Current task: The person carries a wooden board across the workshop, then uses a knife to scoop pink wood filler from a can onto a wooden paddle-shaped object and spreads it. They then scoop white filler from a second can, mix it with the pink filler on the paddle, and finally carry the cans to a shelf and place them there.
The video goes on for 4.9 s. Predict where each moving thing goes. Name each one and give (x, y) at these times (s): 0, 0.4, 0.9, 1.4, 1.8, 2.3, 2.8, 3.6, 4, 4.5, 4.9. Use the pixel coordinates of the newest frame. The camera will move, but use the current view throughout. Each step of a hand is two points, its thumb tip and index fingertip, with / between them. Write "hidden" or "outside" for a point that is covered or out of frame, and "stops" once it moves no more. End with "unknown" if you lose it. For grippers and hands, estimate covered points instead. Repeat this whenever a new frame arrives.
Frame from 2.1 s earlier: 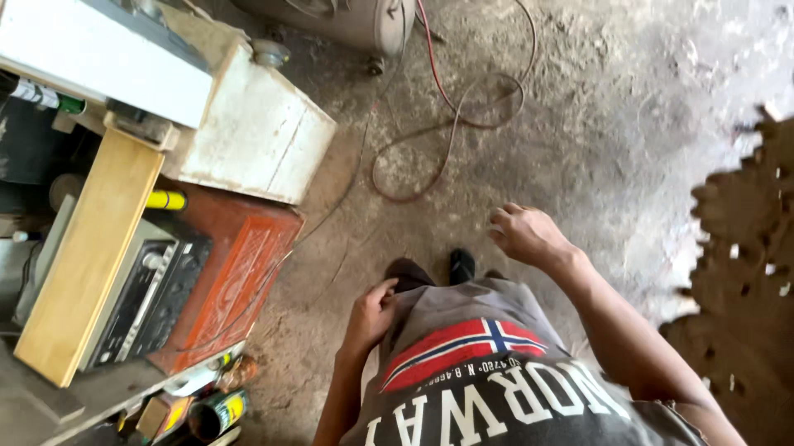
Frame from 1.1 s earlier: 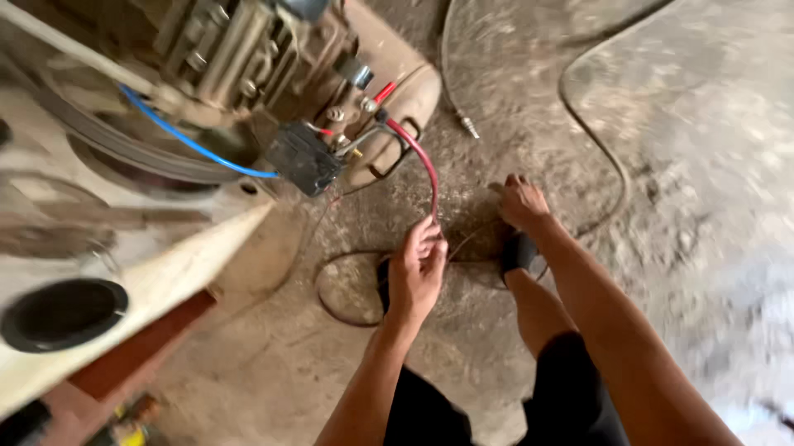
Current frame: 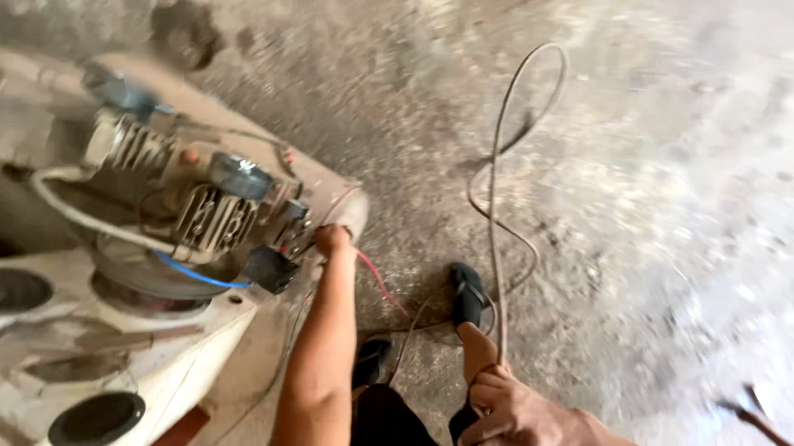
long air hose: (493, 204) (657, 438) outside outside outside outside outside outside outside outside outside
left hand: (328, 202)/(328, 225) (433, 416)/(425, 430) outside outside outside outside outside outside outside outside outside
right hand: (476, 433)/(467, 433) outside outside outside outside outside outside outside outside outside outside

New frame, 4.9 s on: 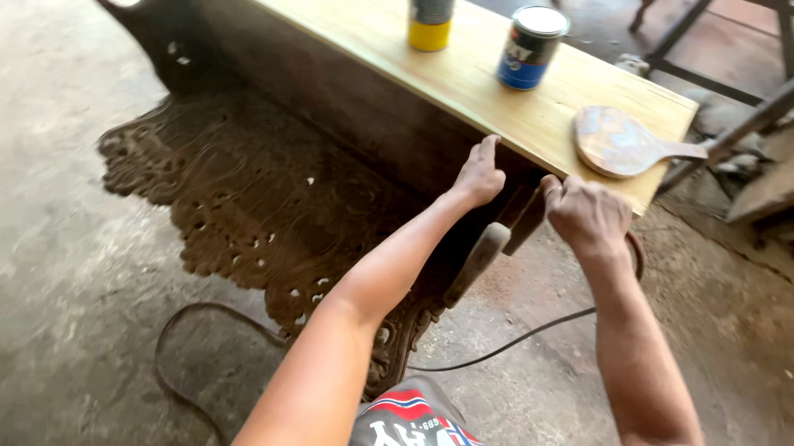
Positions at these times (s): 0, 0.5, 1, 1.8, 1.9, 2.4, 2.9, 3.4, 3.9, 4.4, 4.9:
long air hose: (509, 344) (155, 326) (43, 416) outside outside outside outside outside outside hidden hidden
left hand: (497, 162)/(495, 138) (309, 360)/(311, 366) outside outside outside outside outside outside outside outside outside
right hand: (546, 186)/(570, 211) (381, 359)/(402, 365) (247, 423)/(269, 409) (47, 406)/(57, 401) (38, 373)/(45, 374) outside outside outside outside outside outside

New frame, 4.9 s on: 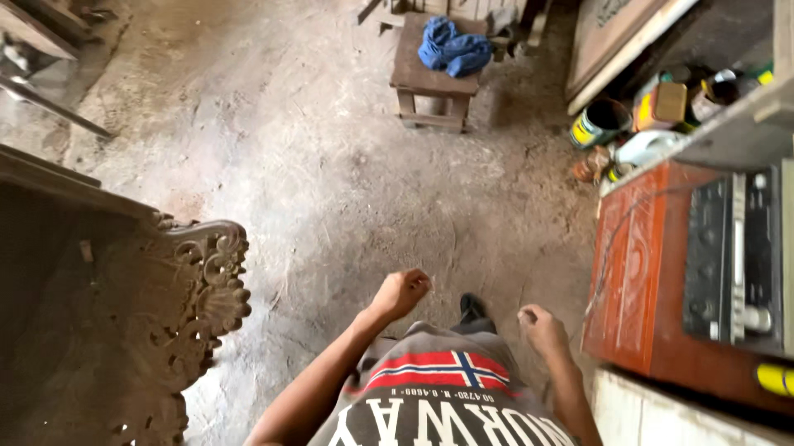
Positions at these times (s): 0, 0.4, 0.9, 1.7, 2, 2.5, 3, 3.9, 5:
left hand: (430, 284)/(428, 279) (386, 210)/(384, 209) (284, 92)/(282, 84) outside/(219, 13) outside outside outside outside outside
right hand: (517, 304)/(520, 301) (475, 172)/(478, 170) (350, 94)/(354, 94) outside outside outside outside outside outside

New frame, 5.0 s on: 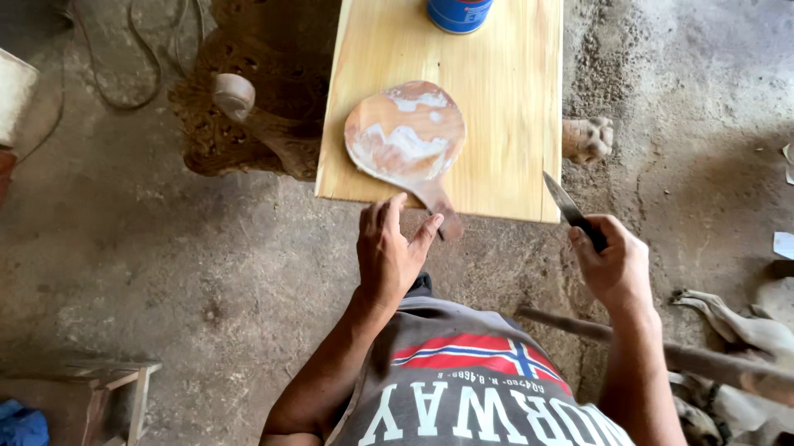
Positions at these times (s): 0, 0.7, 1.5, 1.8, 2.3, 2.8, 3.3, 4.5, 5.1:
black-handled knife: (572, 212) (617, 85) (591, 41) outside outside outside outside outside outside
wooden paddle: (404, 136) (460, 95) (483, 47) stops
blue-labelled can of pink filler: (458, 12) (458, 12) outside (420, 4) outside outside outside outside outside
left hand: (439, 221)/(403, 194) (465, 174)/(432, 128) (472, 9)/outside outside outside outside outside outside outside
right hand: (576, 233)/(584, 223) (624, 103)/(620, 100) (601, 52)/(591, 48) (585, 11)/(575, 7) outside outside outside outside outside

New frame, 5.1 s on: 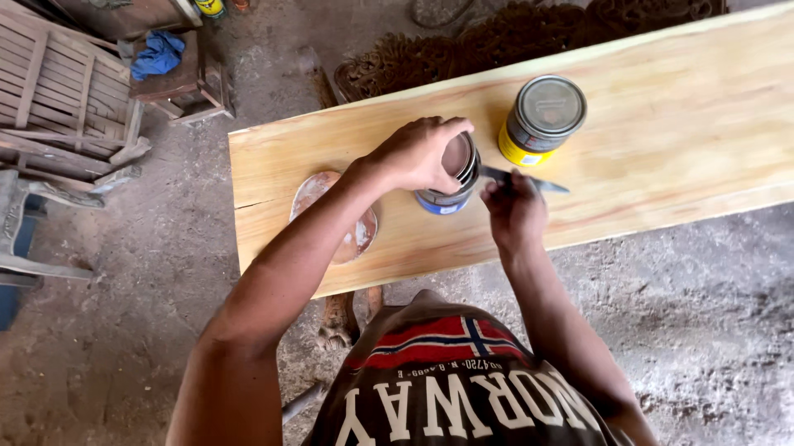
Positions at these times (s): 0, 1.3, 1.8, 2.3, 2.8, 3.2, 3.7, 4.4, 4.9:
black-handled knife: (521, 180) (497, 232) (282, 230) (407, 194) (405, 230) (394, 244) (407, 251) (417, 244) (408, 247)
blue-labelled can of pink filler: (447, 183) (323, 195) (177, 301) (302, 244) (367, 229) (369, 233) (371, 234) (359, 224) (353, 224)
round metal can lid: (454, 155) (404, 136) stops
left hand: (452, 184)/(468, 125) (363, 224)/(308, 183) (210, 307)/(124, 311) (333, 273)/(272, 223) (382, 261)/(354, 203) (388, 262)/(360, 207) (392, 261)/(368, 212) (382, 249)/(332, 199) (375, 247)/(320, 200)
right hand: (517, 172)/(510, 172) (501, 252)/(504, 242) (301, 232)/(295, 219) (427, 196)/(422, 190) (435, 247)/(424, 224) (414, 244)/(409, 232) (417, 251)/(417, 250) (430, 259)/(436, 243) (418, 261)/(421, 247)

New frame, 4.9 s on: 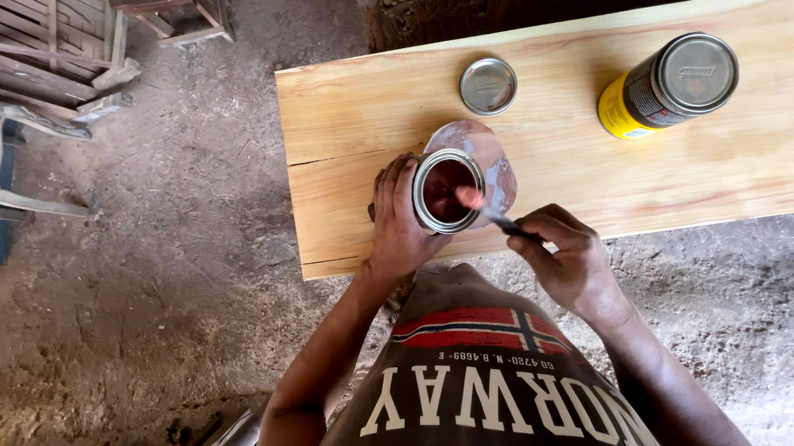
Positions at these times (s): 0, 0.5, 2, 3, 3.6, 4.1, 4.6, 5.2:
black-handled knife: (502, 222) (491, 199) (535, 193) (499, 240) (512, 222) (506, 207) (486, 215) (527, 195)
blue-labelled can of pink filler: (442, 191) (404, 195) (425, 203) (451, 210) (443, 198) (436, 197) (431, 194) (413, 198)
left hand: (458, 218)/(411, 162) (435, 225)/(369, 173) (437, 233)/(386, 177) (462, 238)/(444, 194) (452, 228)/(410, 173) (447, 230)/(396, 173) (444, 226)/(386, 174) (429, 232)/(371, 183)
right hand: (514, 239)/(518, 223) (509, 216)/(502, 202) (579, 206)/(564, 193) (503, 241)/(495, 234) (518, 239)/(519, 217) (510, 229)/(509, 201) (489, 232)/(488, 213) (531, 212)/(528, 189)

